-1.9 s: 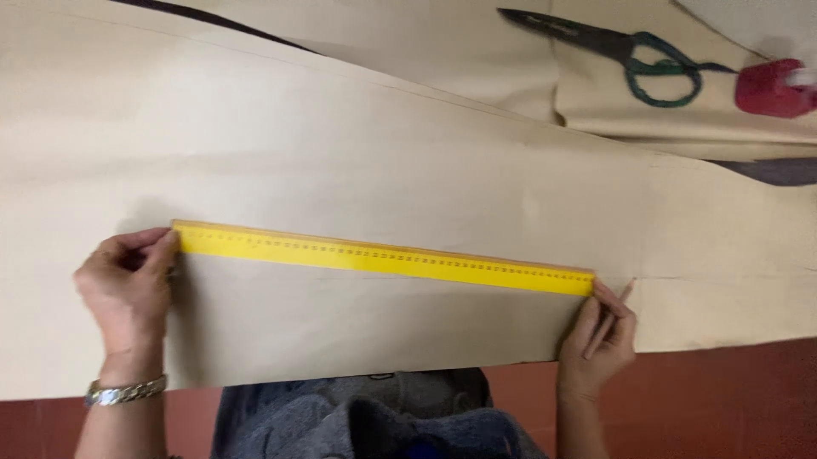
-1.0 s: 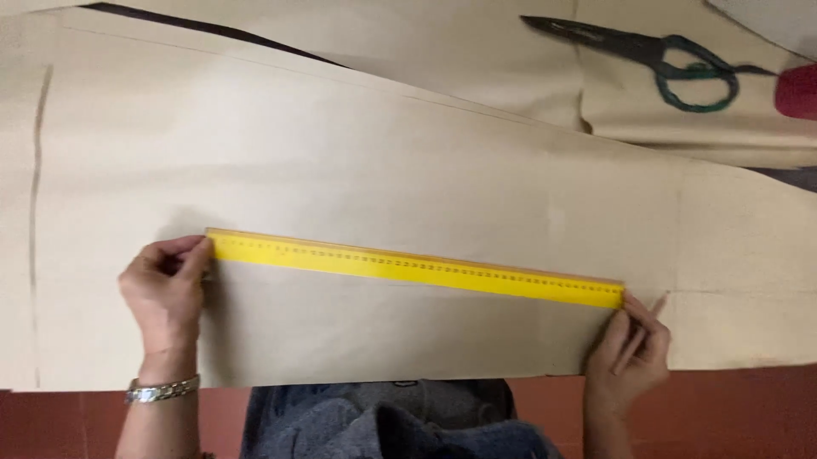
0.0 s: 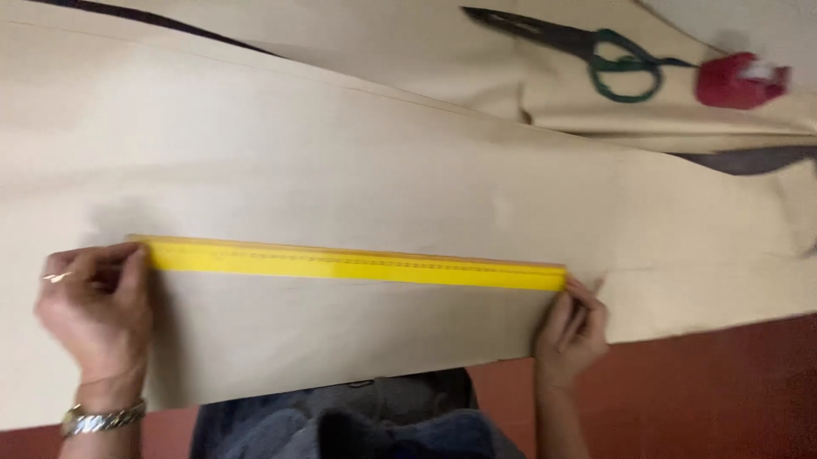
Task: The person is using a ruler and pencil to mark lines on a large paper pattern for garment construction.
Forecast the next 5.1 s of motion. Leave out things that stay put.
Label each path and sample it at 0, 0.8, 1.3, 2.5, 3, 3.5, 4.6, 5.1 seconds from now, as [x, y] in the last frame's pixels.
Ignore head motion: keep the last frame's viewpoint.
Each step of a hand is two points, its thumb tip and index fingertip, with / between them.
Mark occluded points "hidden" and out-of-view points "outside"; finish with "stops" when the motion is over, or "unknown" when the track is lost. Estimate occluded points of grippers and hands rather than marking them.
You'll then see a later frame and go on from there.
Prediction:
yellow ruler: [357, 264] [349, 265] [283, 257] [352, 263] [367, 266] [404, 265] [148, 257] [148, 257]
brown wooden pencil: [583, 310] [534, 280] [151, 209] [599, 259] [590, 279] [584, 289] [422, 285] [421, 286]
left hand: [140, 251]/[132, 249] [280, 269]/[164, 241] [295, 274]/[182, 248] [303, 271]/[173, 243] [145, 246]/[115, 253] [104, 247]/[107, 251] outside outside
right hand: [573, 295]/[572, 290] [512, 257]/[499, 240] [130, 218]/[119, 215] [570, 265]/[561, 267] [573, 284]/[559, 281] [560, 279]/[583, 289] [396, 281]/[400, 283] [393, 278]/[398, 281]

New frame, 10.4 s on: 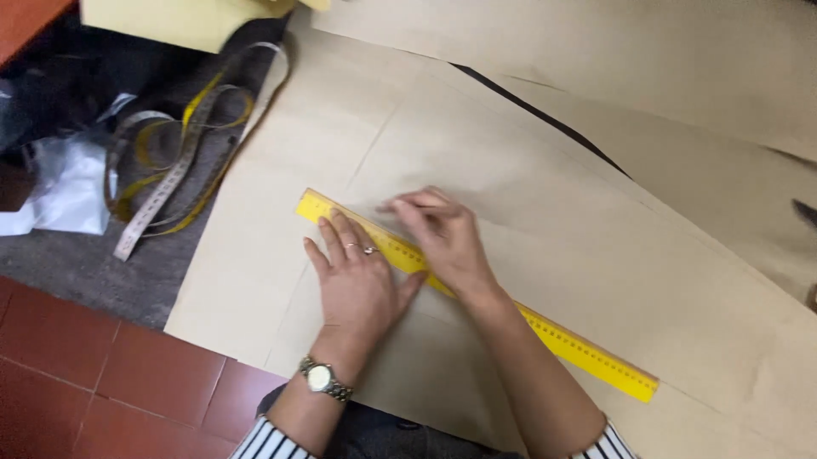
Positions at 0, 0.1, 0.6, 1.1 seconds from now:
yellow ruler: [470, 292] [466, 291] [459, 287] [450, 288]
brown wooden pencil: [415, 209] [381, 199] [390, 212] [757, 419]
left hand: [419, 277]/[352, 225] [425, 282]/[352, 225] [430, 286]/[355, 223] [417, 282]/[348, 263]
right hand: [410, 202]/[396, 210] [367, 200]/[357, 200] [375, 215]/[366, 211] [711, 403]/[692, 410]

